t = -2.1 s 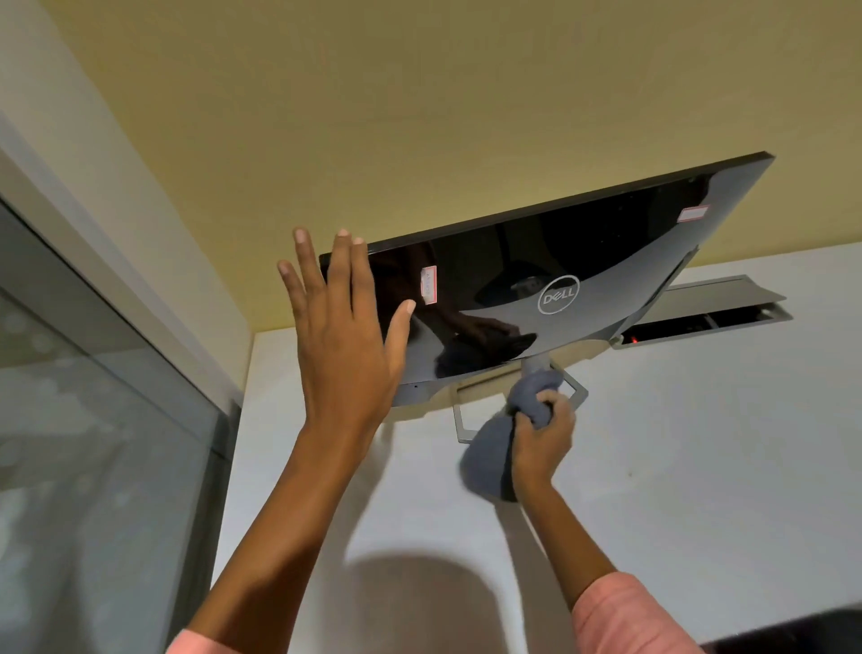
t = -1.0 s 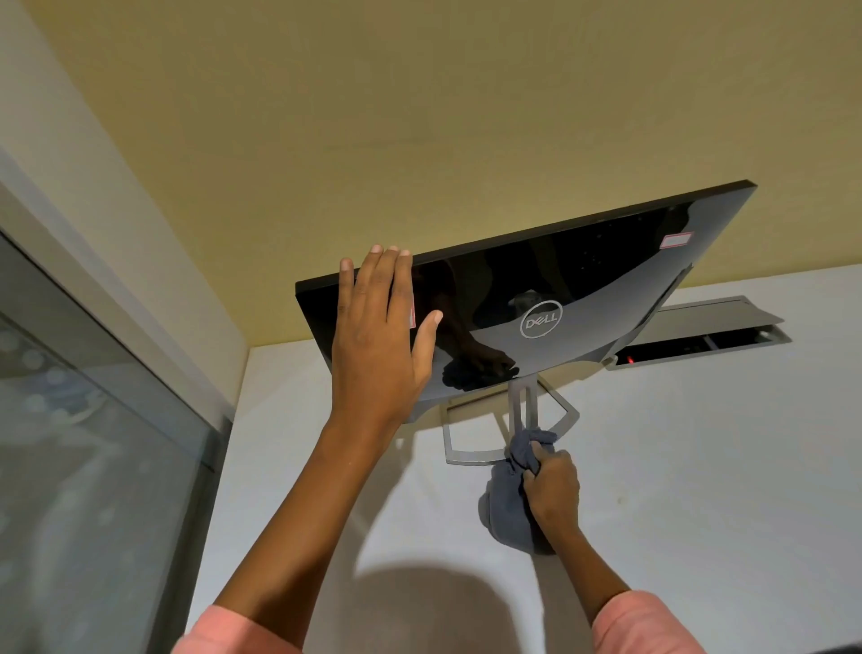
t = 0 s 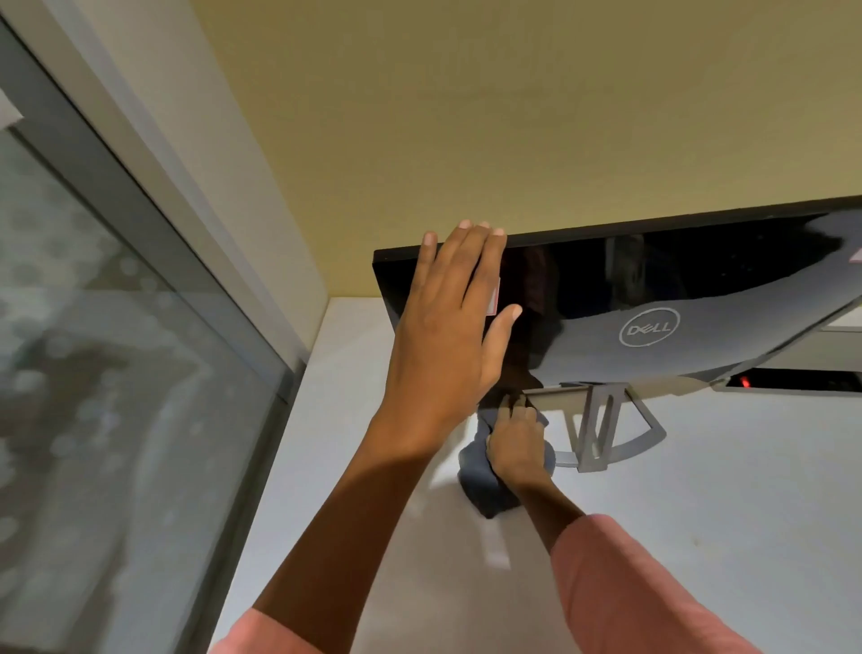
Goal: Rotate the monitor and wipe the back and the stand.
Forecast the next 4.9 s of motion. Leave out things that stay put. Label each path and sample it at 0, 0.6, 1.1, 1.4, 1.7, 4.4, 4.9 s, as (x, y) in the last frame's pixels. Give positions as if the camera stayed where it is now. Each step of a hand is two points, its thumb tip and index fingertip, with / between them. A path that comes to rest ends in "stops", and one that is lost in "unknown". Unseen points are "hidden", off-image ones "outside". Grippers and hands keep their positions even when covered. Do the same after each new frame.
gray cloth: (490, 468) (589, 517) (653, 509) (674, 485) (645, 443) (583, 524) (615, 547)
left hand: (509, 293)/(490, 225) (533, 284)/(490, 229) (627, 278)/(567, 216) (618, 274)/(567, 223) (612, 272)/(570, 217) (604, 291)/(566, 223) (597, 297)/(566, 222)
right hand: (492, 426)/(505, 408) (596, 555)/(558, 494) (637, 491)/(623, 449) (656, 458)/(640, 417) (615, 426)/(614, 406) (610, 486)/(604, 430) (610, 494)/(601, 455)

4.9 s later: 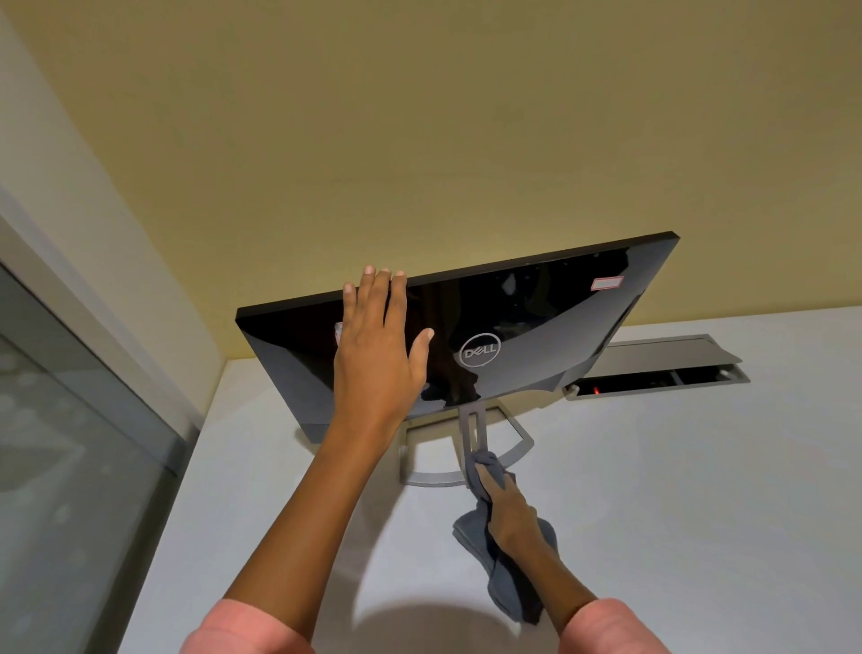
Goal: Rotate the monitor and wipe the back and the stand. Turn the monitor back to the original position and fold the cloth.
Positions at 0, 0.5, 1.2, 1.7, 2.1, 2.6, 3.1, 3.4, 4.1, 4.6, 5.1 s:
black Dell monitor: (467, 344) (467, 344) (458, 346) (456, 347) (473, 358) (520, 388) (526, 398) (526, 403) (496, 400) (475, 407) (437, 383)
gray cloth: (504, 550) (617, 500) (630, 494) stops
left hand: (423, 326)/(394, 273) (446, 330)/(401, 277) (485, 315)/(424, 276) (471, 319)/(418, 276) (441, 316)/(409, 275) (476, 300)/(460, 273) (683, 339)/(593, 279) (672, 356)/(588, 301) (671, 384)/(607, 327) (563, 423)/(500, 346) (397, 396)/(329, 326)
right hand: (489, 499)/(481, 466) (605, 454)/(606, 429) (682, 279)/(673, 222) (690, 299)/(663, 257) (732, 385)/(716, 317) (808, 560)/(755, 448) (748, 374)/(690, 310) (609, 298)/(554, 249) (524, 271)/(456, 262) (534, 278)/(478, 253) (539, 310)/(505, 247)

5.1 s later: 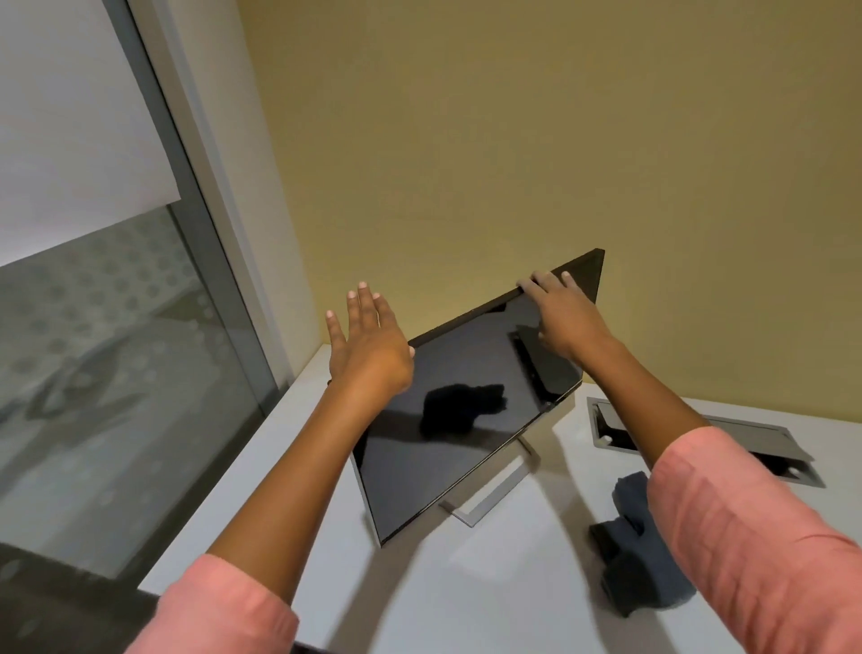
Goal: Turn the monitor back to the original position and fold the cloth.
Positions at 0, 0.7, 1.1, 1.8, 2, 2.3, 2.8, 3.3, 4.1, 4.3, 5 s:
black Dell monitor: (469, 391) (484, 371) (491, 371) (466, 368) (449, 383) stops
gray cloth: (640, 553) (640, 553) (640, 553) (640, 553) (640, 553) (639, 557) (732, 540) (782, 559) (750, 558) (716, 566) (750, 581)
left hand: (400, 344)/(370, 291) (372, 291)/(338, 245) (372, 275)/(343, 245) (413, 320)/(396, 289) (523, 404)/(514, 370) (592, 490)/(599, 453) (702, 502)/(650, 457) (762, 518)/(753, 486) (732, 526)/(731, 512) (737, 531)/(739, 516) (705, 494)/(675, 502)
right hand: (545, 331)/(524, 277) (530, 328)/(538, 277) (519, 336)/(532, 281) (652, 401)/(647, 386) (666, 491)/(677, 513) (664, 522)/(676, 526) (765, 479)/(765, 472) (801, 499)/(787, 486) (798, 512)/(803, 491) (759, 516)/(750, 498) (835, 507)/(805, 509)

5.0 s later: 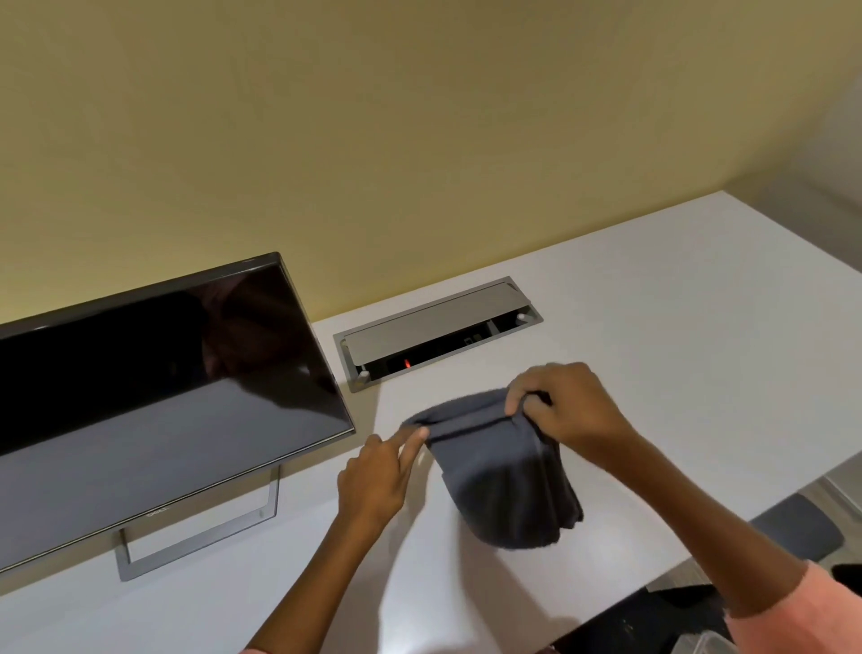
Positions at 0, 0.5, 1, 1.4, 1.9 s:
gray cloth: (498, 467) (457, 337) (461, 411) (459, 424) (460, 420)
left hand: (427, 431)/(415, 440) (435, 440)/(413, 400) (446, 437)/(449, 425) (455, 434)/(426, 403) (451, 449)/(426, 391)
right hand: (522, 396)/(499, 413) (541, 373)/(518, 382) (455, 435)/(453, 416) (445, 439)/(446, 392) (444, 429)/(453, 390)

